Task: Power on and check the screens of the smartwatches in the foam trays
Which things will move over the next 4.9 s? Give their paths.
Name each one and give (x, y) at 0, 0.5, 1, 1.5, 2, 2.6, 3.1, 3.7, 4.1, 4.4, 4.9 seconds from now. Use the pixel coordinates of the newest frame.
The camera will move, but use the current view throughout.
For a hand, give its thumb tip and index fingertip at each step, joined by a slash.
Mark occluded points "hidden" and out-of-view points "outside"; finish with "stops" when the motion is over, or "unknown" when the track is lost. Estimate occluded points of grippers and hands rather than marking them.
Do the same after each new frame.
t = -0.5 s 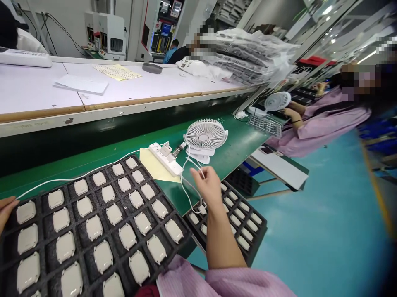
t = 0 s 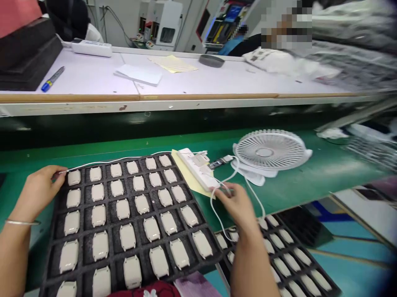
white magnetic charging cable: (118, 160) (122, 159) (127, 154) (118, 164) (137, 159) (142, 155) (135, 152) (137, 153) (128, 152) (128, 152) (136, 149)
white magnetic charging cable: (215, 202) (206, 206) (198, 203) hidden hidden (200, 201) (179, 185) (156, 166) (168, 168) (177, 170) (193, 173)
cream smartwatch: (74, 177) (74, 177) (76, 179) (69, 183) (70, 181) (73, 180) (73, 178) (73, 179) (77, 178) (77, 180) hidden
left hand: (66, 172)/(67, 174) (72, 183)/(73, 184) (77, 182)/(78, 178) (70, 174)/(76, 174) (70, 170)/(74, 177) (73, 169)/(77, 176) (75, 168)/(76, 174) (77, 169)/(79, 174) (75, 168)/(80, 171) (73, 171)/(79, 174) (98, 179)/(101, 176)
right hand: (215, 186)/(226, 191) (198, 185)/(196, 185) (170, 160)/(169, 163) unknown

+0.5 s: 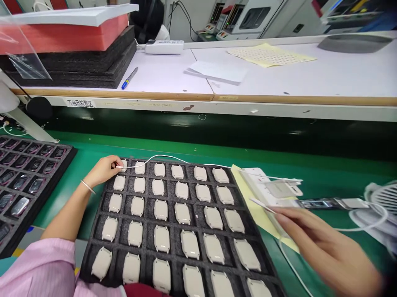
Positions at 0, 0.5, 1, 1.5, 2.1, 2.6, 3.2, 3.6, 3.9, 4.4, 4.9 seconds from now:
white magnetic charging cable: (171, 158) (175, 154) (165, 162) (188, 161) (194, 159) (184, 153) (187, 155) (178, 152) (177, 152) (188, 150) (190, 151)
white magnetic charging cable: (285, 252) (269, 242) hidden hidden (269, 240) (238, 207) (208, 175) (225, 182) (239, 188) (268, 200) (273, 200)
left hand: (122, 167)/(122, 169) (124, 168)/(125, 165) (121, 159)/(124, 160) (121, 156)/(122, 162) (125, 156)/(125, 163) (126, 156)/(124, 160) (128, 156)/(126, 162) (126, 155)/(128, 158) (123, 158)/(126, 161) (143, 171)/(145, 169) (140, 159)/(142, 161)
right hand: (278, 218)/(270, 216) (233, 174)/(228, 177) unknown

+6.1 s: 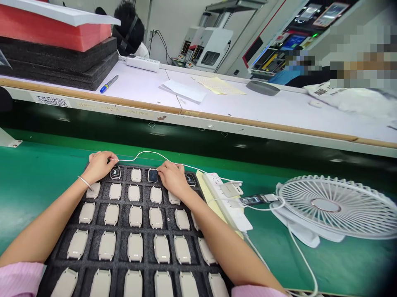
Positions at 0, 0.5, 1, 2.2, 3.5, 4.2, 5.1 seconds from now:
white magnetic charging cable: (160, 154) (168, 153) (170, 152) (173, 154) (147, 167) (148, 166) (154, 165)
white magnetic charging cable: (214, 200) (205, 197) (204, 199) (228, 258) hidden (178, 199) (221, 208)
left hand: (119, 160)/(119, 163) (138, 177)/(140, 172) (137, 165)/(134, 172) (138, 164)/(134, 171) (97, 190)/(100, 182) (98, 177)/(97, 185) (118, 195)/(121, 193)
right hand: (160, 170)/(157, 172) (161, 171)/(156, 173) (160, 172)/(155, 174) (206, 196)/(199, 197) (202, 191)/(198, 194) (185, 199)/(180, 199) (181, 191)/(176, 193)

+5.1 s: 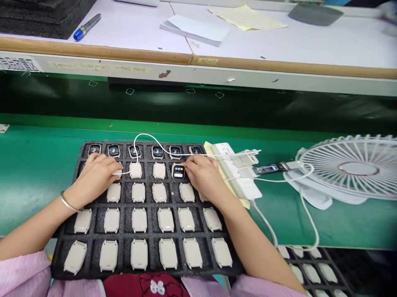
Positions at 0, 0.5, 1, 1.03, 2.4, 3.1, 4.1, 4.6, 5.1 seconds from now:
white magnetic charging cable: (155, 140) (159, 140) (156, 136) (155, 136) (166, 133) (171, 132) (168, 128) stops
white magnetic charging cable: (230, 179) (188, 164) (228, 199) (229, 199) (243, 221) (254, 243) (264, 222) (276, 228) (207, 178)
cream smartwatch: (135, 170) (135, 170) (135, 170) (135, 170) (139, 170) (134, 159) (137, 165) (135, 162) (135, 161)
cream smartwatch: hidden hidden hidden hidden hidden (207, 193) (202, 185) stops
left hand: (119, 175)/(121, 173) (118, 172)/(120, 169) (118, 161)/(119, 167) (119, 161)/(119, 167) (136, 173)/(138, 172) (136, 154)/(134, 151) (138, 157)/(139, 163) (139, 156)/(138, 159) (130, 157)/(139, 155)
right hand: (186, 166)/(180, 167) (189, 160)/(184, 164) (170, 171)/(163, 172) (171, 169)/(164, 171) (220, 168)/(210, 168) (223, 190)/(213, 192) (213, 182)/(202, 178) (213, 179)/(203, 177) (211, 182)/(200, 178)

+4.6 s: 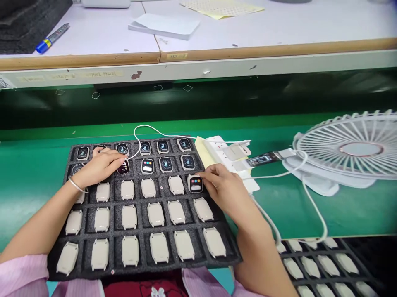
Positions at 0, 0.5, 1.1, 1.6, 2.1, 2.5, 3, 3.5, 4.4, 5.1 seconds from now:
white magnetic charging cable: (154, 129) (153, 129) (153, 129) (152, 129) (152, 130) (155, 129) (154, 130) (132, 158) (138, 153) (137, 155)
white magnetic charging cable: (272, 223) (199, 176) (199, 176) (198, 176) (197, 176) (198, 176) (180, 188) (181, 179) (230, 203) (174, 179)
left hand: (126, 161)/(128, 163) (117, 163)/(128, 159) (113, 166)/(126, 158) (123, 168)/(128, 160) (117, 166)/(128, 159) (122, 160)/(127, 160) (116, 153)/(118, 152) (79, 192)/(78, 192) (75, 188)/(82, 186) (78, 188)/(82, 190)
right hand: (205, 176)/(195, 174) (203, 179)/(193, 176) (203, 179)/(193, 176) (203, 179)/(193, 177) (202, 179)/(193, 177) (204, 174)/(197, 176) (188, 186)/(181, 190) (186, 179)/(182, 181) (184, 177)/(178, 179) (179, 175)/(179, 181)

